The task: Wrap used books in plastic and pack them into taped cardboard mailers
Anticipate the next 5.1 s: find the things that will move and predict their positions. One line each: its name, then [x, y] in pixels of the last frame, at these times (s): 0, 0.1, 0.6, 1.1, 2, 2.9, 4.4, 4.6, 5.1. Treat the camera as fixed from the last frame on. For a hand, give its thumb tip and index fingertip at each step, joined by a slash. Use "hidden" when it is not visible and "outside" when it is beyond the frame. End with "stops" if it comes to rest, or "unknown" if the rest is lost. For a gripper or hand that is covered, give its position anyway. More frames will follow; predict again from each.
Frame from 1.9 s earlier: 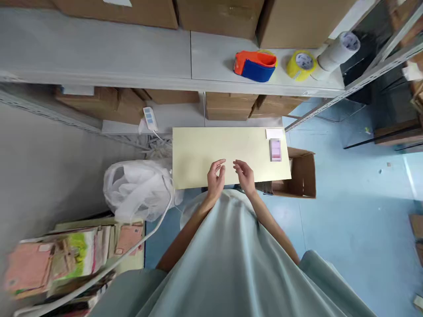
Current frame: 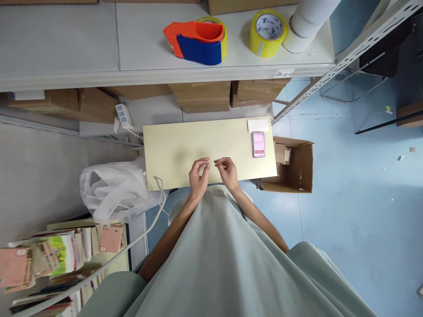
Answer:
small pink illustrated book: [111, 239] [111, 239] [111, 239] [111, 239] [111, 239] [111, 239] [78, 236] [105, 212] [174, 163]
left hand: [208, 164]/[208, 164] [206, 164]/[207, 164] [199, 178]/[202, 181] [164, 209]/[168, 205] [41, 301]/[39, 297] [97, 260]/[95, 252] [22, 292]/[54, 258] [52, 266]/[84, 232] [147, 183]/[161, 170]
right hand: [217, 160]/[218, 163] [216, 160]/[217, 163] [215, 168]/[217, 171] [183, 186]/[187, 186] [33, 287]/[54, 272] [26, 306]/[44, 291] [69, 242]/[90, 226] [87, 232]/[102, 213] [177, 169]/[187, 159]

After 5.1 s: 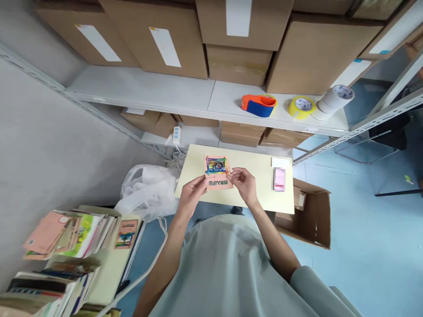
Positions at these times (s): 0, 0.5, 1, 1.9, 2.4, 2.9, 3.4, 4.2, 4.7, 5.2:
small pink illustrated book: [218, 173] [234, 176] [228, 165] [213, 163] [207, 167] [210, 170] [212, 168] [222, 169] [210, 168] [196, 176]
left hand: [208, 178]/[211, 174] [230, 174]/[235, 172] [218, 168]/[209, 160] [195, 161]/[195, 155] [190, 160]/[192, 154] [191, 165]/[194, 157] [198, 163]/[198, 164] [220, 178]/[222, 177] [200, 167]/[197, 168] [198, 170]/[198, 169]
right hand: [227, 175]/[232, 171] [245, 172]/[239, 166] [239, 167]/[238, 170] [215, 163]/[219, 165] [217, 166]/[216, 165] [218, 166]/[218, 166] [216, 167]/[220, 172] [213, 170]/[216, 174] [216, 165]/[218, 170] [194, 186]/[194, 186]

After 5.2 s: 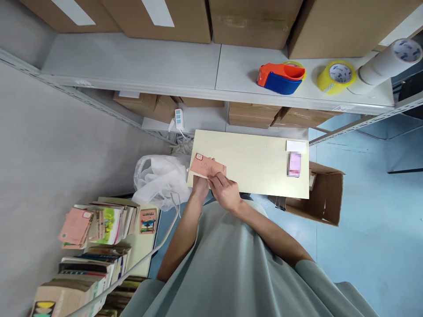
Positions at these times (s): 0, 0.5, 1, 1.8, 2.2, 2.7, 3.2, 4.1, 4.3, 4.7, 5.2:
small pink illustrated book: [208, 166] [212, 164] [212, 153] [203, 145] stops
translucent white plastic wrapping sheet: hidden hidden hidden [146, 194] [158, 186] [138, 180] [164, 165] [240, 170] [243, 166] [248, 166] [240, 167]
left hand: [211, 163]/[210, 160] [203, 167]/[202, 164] [198, 158]/[197, 153] [163, 185]/[162, 179] [160, 189]/[162, 185] [128, 174]/[138, 177] [149, 168]/[158, 167] [216, 161]/[219, 160] [221, 159]/[225, 159] [223, 155]/[226, 154] [233, 158]/[230, 149]
right hand: [209, 180]/[208, 179] [217, 165]/[217, 166] [209, 153]/[212, 154] [183, 171]/[187, 171] [170, 175]/[171, 175] [145, 175]/[156, 176] [184, 162]/[183, 152] [265, 162]/[260, 162] [270, 164]/[265, 164] [269, 175]/[265, 177] [256, 183]/[255, 183]

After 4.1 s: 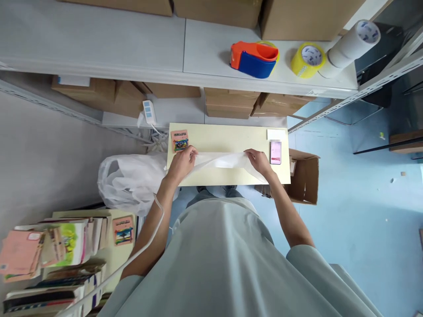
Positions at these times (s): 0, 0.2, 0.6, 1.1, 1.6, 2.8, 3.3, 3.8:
translucent white plastic wrapping sheet: [221, 163] [225, 159] [230, 159] [223, 160] [220, 160] [222, 162] stops
left hand: [194, 156]/[198, 154] [200, 153]/[205, 153] [203, 149]/[206, 148] [214, 152]/[211, 142] [224, 171]/[214, 155] [181, 147]/[172, 145] [178, 147]/[176, 149] unknown
right hand: [246, 152]/[242, 153] [251, 154]/[246, 154] [252, 166]/[248, 168] [240, 175]/[240, 175] [242, 165]/[246, 153] [220, 169]/[226, 154] [214, 173]/[218, 160] [216, 166]/[220, 156]

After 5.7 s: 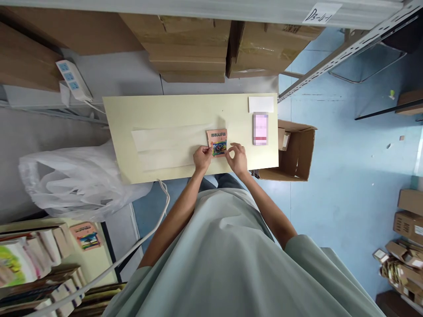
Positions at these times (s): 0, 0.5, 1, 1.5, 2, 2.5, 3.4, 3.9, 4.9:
small pink illustrated book: [217, 143] [216, 140] [217, 140] [216, 139] [208, 141] [200, 147] [203, 146] [207, 146] [200, 149]
translucent white plastic wrapping sheet: [180, 148] [181, 148] [181, 146] [181, 146] [176, 147] [178, 148] [182, 148] [187, 150] [191, 149]
left hand: [212, 147]/[211, 150] [216, 150]/[210, 147] [224, 148]/[217, 145] [224, 150]/[220, 148] [210, 153]/[215, 159] [201, 157]/[210, 166] [196, 153]/[194, 142] [208, 157]/[206, 143] [197, 163]/[191, 146]
right hand: [226, 151]/[226, 152] [219, 154]/[216, 153] [223, 139]/[214, 134] [223, 141]/[216, 138] [213, 137]/[211, 130] [200, 131]/[200, 134] [211, 148]/[214, 145] [212, 148]/[212, 146] [212, 152]/[212, 149]

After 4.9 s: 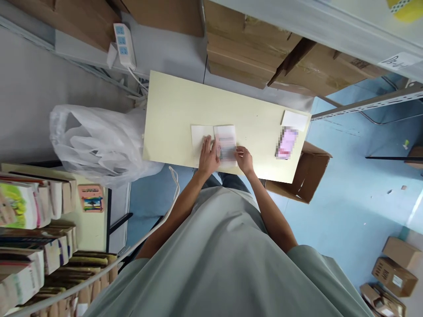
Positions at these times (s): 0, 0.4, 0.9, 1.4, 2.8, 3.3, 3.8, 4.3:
small pink illustrated book: [226, 146] [246, 145] [231, 143] [228, 144] [162, 106] stops
translucent white plastic wrapping sheet: [216, 144] [238, 143] [228, 141] [228, 144] [162, 106] stops
left hand: [217, 158]/[217, 141] [238, 157]/[238, 141] [224, 157]/[223, 141] [216, 159]/[217, 142] [168, 136]/[166, 121] [151, 149]/[154, 131] [115, 205]/[106, 196] [71, 304]/[55, 304]
right hand: [235, 152]/[235, 149] [256, 150]/[254, 149] [236, 156]/[235, 150] [221, 154]/[220, 152] [173, 130]/[174, 121] [166, 141]/[174, 134] [135, 198]/[141, 187] [99, 283]/[109, 265]

